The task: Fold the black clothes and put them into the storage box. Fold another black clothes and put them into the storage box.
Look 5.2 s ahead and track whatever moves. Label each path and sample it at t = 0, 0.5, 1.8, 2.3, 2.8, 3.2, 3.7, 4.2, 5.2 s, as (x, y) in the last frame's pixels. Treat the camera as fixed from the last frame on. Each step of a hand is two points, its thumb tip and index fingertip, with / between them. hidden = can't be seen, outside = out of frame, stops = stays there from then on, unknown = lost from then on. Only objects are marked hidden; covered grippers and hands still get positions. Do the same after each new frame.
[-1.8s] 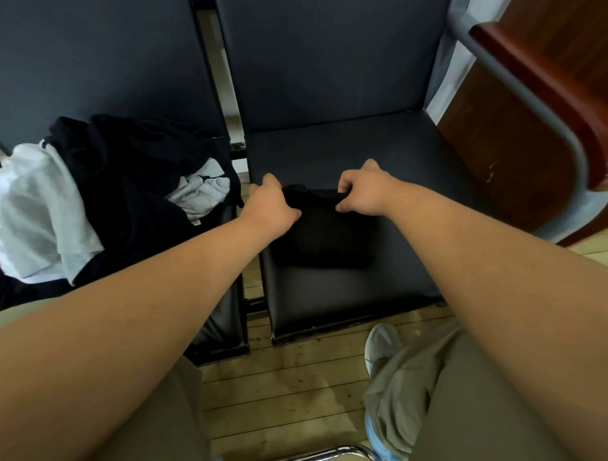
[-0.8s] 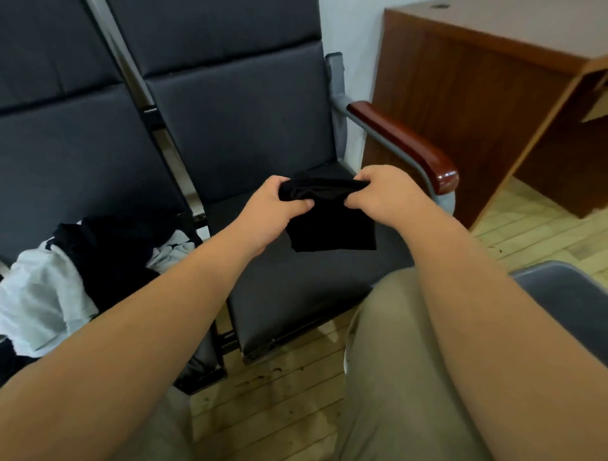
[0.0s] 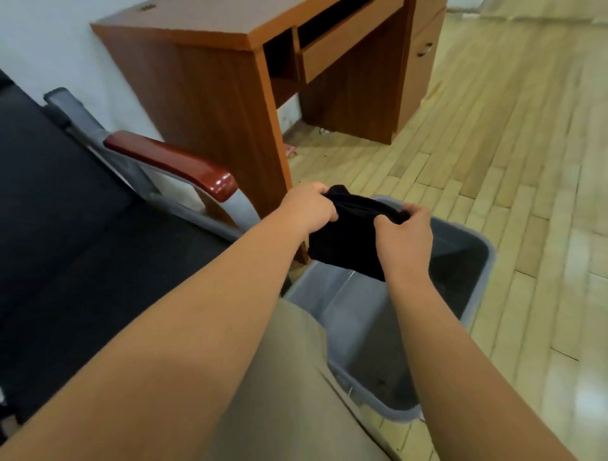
folded black garment: (351, 234) (377, 251) hidden hidden hidden hidden hidden hidden hidden
left hand: (335, 214)/(329, 188) (352, 226)/(355, 206) (27, 296)/(47, 298) outside outside outside outside outside outside
right hand: (385, 220)/(403, 205) (405, 240)/(420, 235) (50, 234)/(62, 236) outside outside outside outside outside outside

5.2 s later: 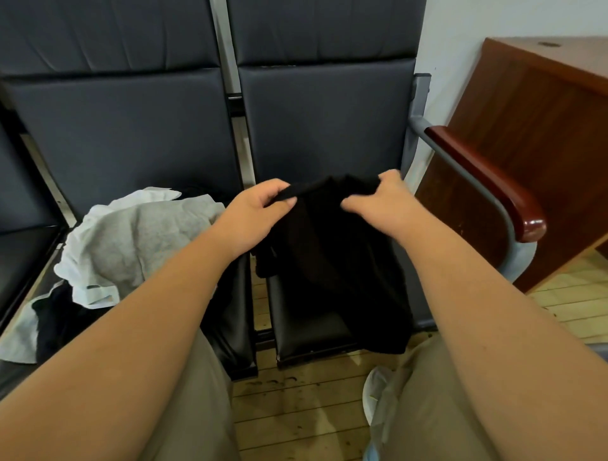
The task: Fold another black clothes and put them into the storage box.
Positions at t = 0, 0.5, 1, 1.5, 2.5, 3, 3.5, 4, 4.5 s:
black sleeveless top: (342, 257) (349, 245) (339, 268) (337, 259) (351, 300) (353, 294) (368, 284) (389, 265) (393, 281)
left hand: (293, 201)/(298, 203) (272, 226)/(268, 222) (301, 196)/(305, 197) (310, 211)/(305, 204) (329, 283)/(325, 278) (335, 237)/(332, 256) (297, 244)/(296, 248) (307, 193)/(315, 194) (323, 154)/(331, 154)
right hand: (342, 204)/(373, 181) (379, 165)/(384, 183) (307, 213)/(311, 187) (325, 189)/(324, 193) (359, 281)/(349, 270) (420, 182)/(418, 179) (452, 174)/(454, 176) (542, 145)/(540, 141) (548, 139)/(544, 140)

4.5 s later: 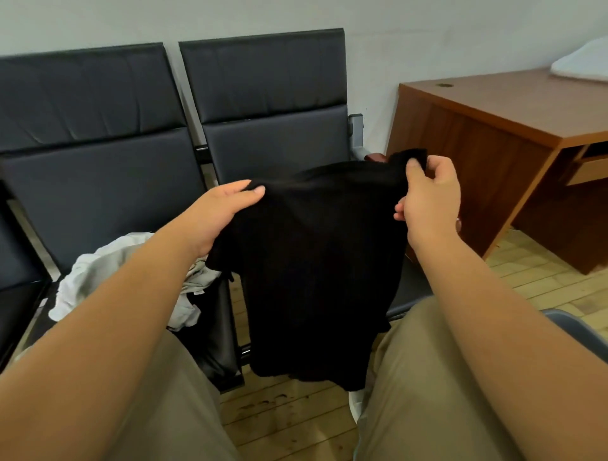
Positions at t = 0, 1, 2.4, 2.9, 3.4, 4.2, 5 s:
black sleeveless top: (318, 266) (346, 251) (322, 288) (325, 290) (319, 284) (319, 278) (324, 279)
left hand: (266, 188)/(273, 187) (291, 196)/(295, 206) (269, 235)/(262, 238) (286, 254)/(268, 245) (284, 243)/(270, 232) (287, 261)/(270, 250) (342, 368)/(326, 379)
right hand: (415, 162)/(413, 162) (439, 147)/(439, 148) (359, 203)/(360, 202) (334, 231)/(339, 218) (328, 235)/(338, 219) (334, 234)/(340, 229) (398, 331)/(407, 339)

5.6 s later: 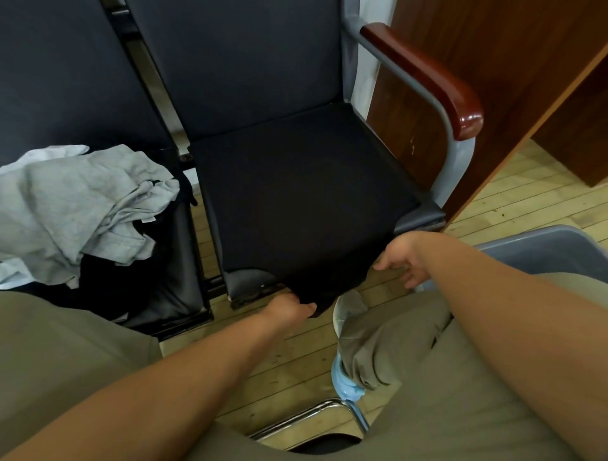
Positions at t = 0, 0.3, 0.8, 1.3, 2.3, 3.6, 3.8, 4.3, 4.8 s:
black sleeveless top: (304, 200) (304, 205) (304, 210) (306, 211) (307, 177) (276, 160) stops
left hand: (316, 303)/(305, 302) (321, 312)/(310, 311) (329, 294)/(329, 294) (322, 313)/(331, 315) (266, 163)/(266, 170) (235, 211)/(229, 204) (238, 212)/(228, 205) (240, 202)/(230, 182) (259, 208)/(257, 194)
right hand: (376, 275)/(385, 267) (381, 277)/(389, 262) (384, 271)/(383, 269) (380, 301)/(382, 295) (351, 128)/(352, 124) (310, 139)/(312, 141) (321, 149)/(322, 152) (352, 164)/(359, 159) (356, 149)/(368, 133)

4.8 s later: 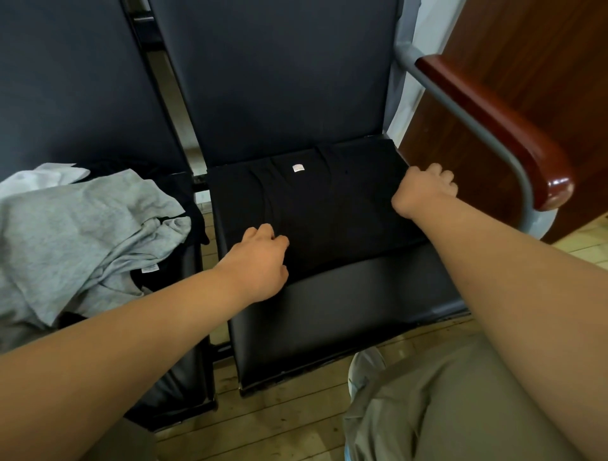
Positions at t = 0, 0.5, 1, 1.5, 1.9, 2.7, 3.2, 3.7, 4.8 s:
black sleeveless top: (318, 209) (311, 213) (307, 246) (306, 224) (294, 228) (310, 224) (315, 234) (313, 242) (308, 246)
left hand: (285, 266)/(282, 246) (253, 273)/(215, 247) (248, 297)/(234, 293) (240, 298)/(233, 295) (227, 306)/(222, 302) (317, 265)/(310, 266) (302, 282)/(287, 235) (262, 291)/(273, 241) (262, 289)/(285, 241)
right hand: (403, 200)/(418, 183) (320, 249)/(321, 233) (285, 219)/(291, 220) (206, 229)/(226, 196) (203, 193)/(210, 193) (284, 157)/(275, 167) (297, 183)/(294, 188) (291, 199)/(280, 191) (294, 190)/(292, 195)

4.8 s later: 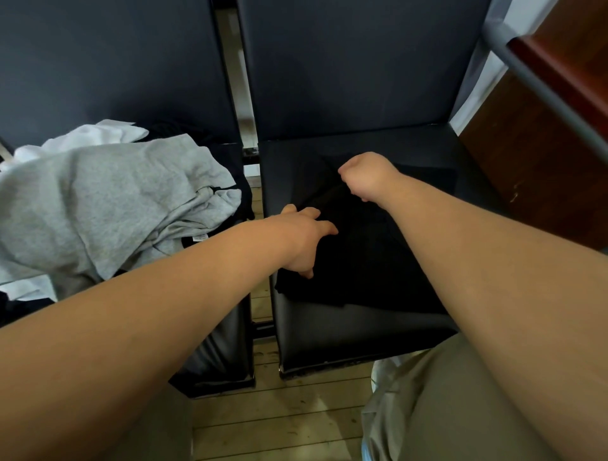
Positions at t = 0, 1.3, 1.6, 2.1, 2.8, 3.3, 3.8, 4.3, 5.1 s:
black sleeveless top: (366, 236) (378, 228) (378, 228) (381, 232) (351, 218) (328, 227) (333, 224) (333, 224) (336, 213)
left hand: (310, 274)/(337, 227) (333, 268)/(355, 234) (378, 279)/(391, 254) (453, 298)/(463, 286) (353, 270)/(348, 258) (299, 279)/(281, 279) (313, 285)/(314, 268) (310, 286)/(313, 277) (306, 235)/(308, 223)
right hand: (351, 174)/(346, 179) (382, 160)/(382, 153) (433, 167)/(431, 167) (442, 191)/(450, 182) (376, 160)/(380, 142) (318, 156)/(321, 130) (343, 168)/(330, 168) (370, 212)/(355, 219) (355, 229)/(354, 228)

